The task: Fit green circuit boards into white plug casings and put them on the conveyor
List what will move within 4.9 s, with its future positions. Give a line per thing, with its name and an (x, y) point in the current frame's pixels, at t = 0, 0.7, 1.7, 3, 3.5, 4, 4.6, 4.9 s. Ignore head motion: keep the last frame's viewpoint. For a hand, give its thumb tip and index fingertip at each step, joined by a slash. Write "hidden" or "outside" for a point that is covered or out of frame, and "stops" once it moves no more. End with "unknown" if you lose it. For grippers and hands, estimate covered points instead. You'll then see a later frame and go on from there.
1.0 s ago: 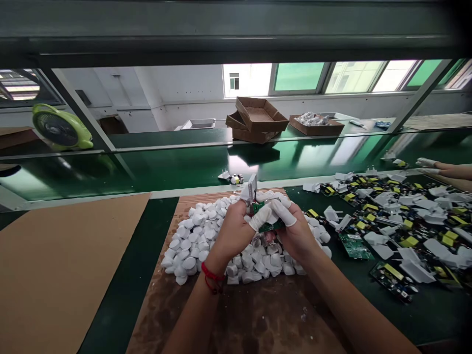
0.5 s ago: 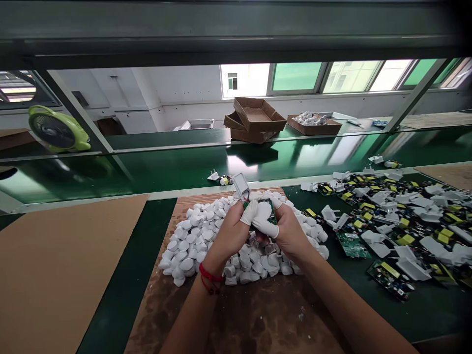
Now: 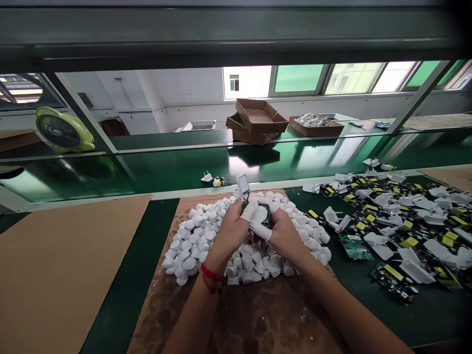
green circuit board with white pad and plug: (256, 213) (255, 214) (253, 214) (231, 195) (249, 200) (252, 202) (249, 207) (266, 220)
left hand: (263, 201)/(260, 210) (262, 199)/(258, 202) (260, 196)/(259, 198) (217, 187)/(233, 180) (241, 190)/(252, 182) (241, 193)/(251, 188) (241, 192)/(253, 198) (277, 233)/(281, 220)
right hand: (245, 225)/(247, 208) (242, 227)/(251, 228) (245, 218)/(249, 232) (261, 214)/(255, 208) (277, 223)/(268, 220) (280, 218)/(273, 218) (283, 219)/(272, 216) (286, 213)/(277, 212)

